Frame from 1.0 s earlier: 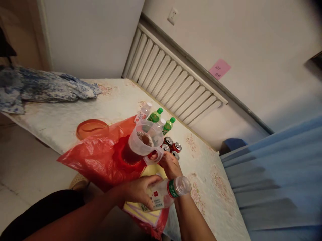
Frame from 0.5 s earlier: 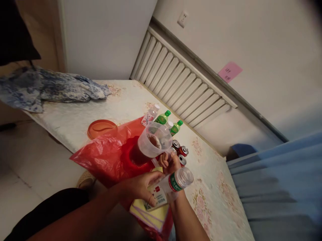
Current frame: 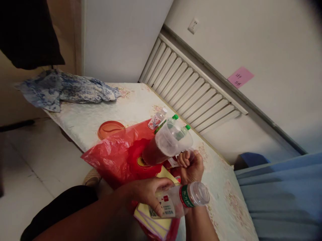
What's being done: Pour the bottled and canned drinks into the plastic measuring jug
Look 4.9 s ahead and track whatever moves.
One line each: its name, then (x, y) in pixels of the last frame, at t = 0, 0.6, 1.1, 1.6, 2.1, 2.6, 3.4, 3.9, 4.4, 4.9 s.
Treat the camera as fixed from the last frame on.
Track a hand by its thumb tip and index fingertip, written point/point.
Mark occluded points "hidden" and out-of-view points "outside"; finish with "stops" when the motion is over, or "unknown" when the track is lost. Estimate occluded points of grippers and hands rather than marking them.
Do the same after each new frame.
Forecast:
clear plastic measuring jug: (166, 143) (234, 152) (225, 188) (216, 188) stops
clear bottle with white and green label: (179, 200) (176, 181) (171, 160) (169, 160) (169, 160) stops
left hand: (161, 226)/(175, 194) (165, 200)/(175, 176) (163, 173)/(169, 155) (162, 171)/(167, 156) (162, 171)/(167, 155) (161, 170)/(166, 154) stops
right hand: (192, 150)/(186, 160) (301, 169)/(300, 182) (280, 185)/(285, 209) (258, 177)/(266, 204) (250, 173)/(262, 197) (251, 168)/(264, 192) (250, 165)/(261, 187) (249, 165)/(262, 186) (249, 165)/(259, 184) (249, 166)/(262, 186)

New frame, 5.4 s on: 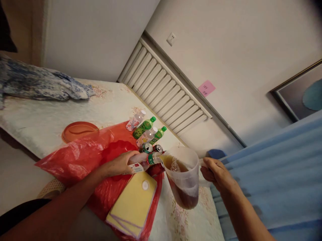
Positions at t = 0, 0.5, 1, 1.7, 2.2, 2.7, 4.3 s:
clear plastic measuring jug: (182, 177) (182, 178) (182, 178) (179, 180) (168, 169) (143, 149) (135, 151)
clear bottle with white and green label: (142, 161) (142, 162) (143, 161) (142, 161) (138, 145) (114, 130) (142, 193)
white bottle cap: (145, 185) (145, 185) (145, 185) (145, 185) (145, 185) (145, 185) (170, 192)
left hand: (135, 171)/(141, 156) (134, 171)/(140, 156) (133, 171)/(141, 157) (133, 171)/(140, 157) (133, 157)/(134, 140) (118, 140)/(110, 126) (145, 210)/(136, 180)
right hand: (202, 157)/(211, 171) (201, 157)/(210, 171) (201, 158)/(210, 171) (201, 163)/(206, 180) (200, 166)/(200, 178) (169, 152)/(164, 165) (165, 195)/(166, 185)

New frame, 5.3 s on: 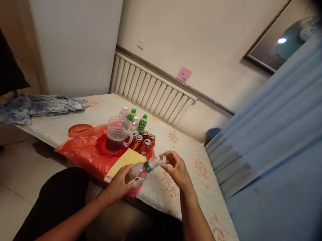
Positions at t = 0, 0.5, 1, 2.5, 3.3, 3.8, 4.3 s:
clear bottle with white and green label: (141, 171) (142, 174) (143, 175) (164, 171) (169, 146) (164, 144) hidden
white bottle cap: (163, 159) (160, 164) (159, 164) (180, 158) (177, 138) (170, 136) hidden
left hand: (133, 183)/(135, 165) (134, 185)/(137, 167) (135, 186)/(138, 168) (139, 171)/(140, 166) (128, 165)/(130, 166) stops
right hand: (160, 164)/(162, 156) (159, 167)/(155, 161) (156, 164)/(158, 163) (164, 176)/(166, 167) (168, 148)/(170, 145) (163, 146)/(165, 142) unknown

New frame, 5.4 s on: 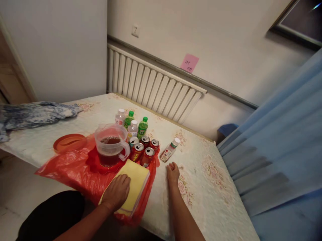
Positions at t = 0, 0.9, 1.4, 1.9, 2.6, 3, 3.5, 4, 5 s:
green tea bottle: (142, 128) (142, 128) (142, 128) (142, 128) (151, 128) (143, 169) (139, 173) (137, 178) (134, 181)
green bottle cap: (145, 119) (145, 119) (145, 119) (145, 119) (168, 118) (160, 150) (145, 155) (141, 158) (139, 162)
left hand: (127, 183)/(129, 183) (138, 173)/(138, 178) (137, 173)/(136, 178) (135, 175)/(134, 179) (136, 173)/(138, 171) (131, 165)/(139, 162) (132, 186)/(139, 168) (124, 189)/(137, 170) (120, 191)/(135, 172)
right hand: (168, 163)/(171, 160) (158, 176)/(158, 176) (160, 167)/(160, 165) (144, 123)/(144, 114) (162, 120)/(165, 116) (157, 152)/(160, 148) (142, 156)/(143, 155) (139, 160)/(139, 159) (137, 162)/(139, 163)

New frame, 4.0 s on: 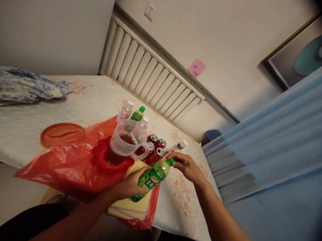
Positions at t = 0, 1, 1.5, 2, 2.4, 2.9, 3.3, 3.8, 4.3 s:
clear plastic measuring jug: (125, 143) (125, 143) (125, 143) (125, 143) (125, 143) (125, 143) (124, 142) (139, 133) (178, 143)
green tea bottle: (152, 179) (150, 181) (149, 181) (149, 184) (150, 186) (148, 189) (147, 189) (143, 175) (140, 157)
green bottle cap: (172, 161) (173, 165) (171, 165) (158, 168) (150, 170) (141, 173) stops
left hand: (146, 191)/(153, 171) (143, 194)/(152, 173) (142, 194)/(152, 174) (140, 198)/(151, 177) (139, 202)/(150, 178) (134, 210)/(149, 181) (128, 212)/(145, 183) (125, 195)/(144, 170) (130, 172)/(140, 152)
right hand: (170, 163)/(167, 161) (170, 165)/(168, 166) (168, 167)/(167, 163) (156, 169)/(156, 164) (143, 175)/(141, 170) (149, 153)/(145, 151) (145, 142)/(144, 153) (167, 128)/(168, 138) (210, 135)/(214, 148)

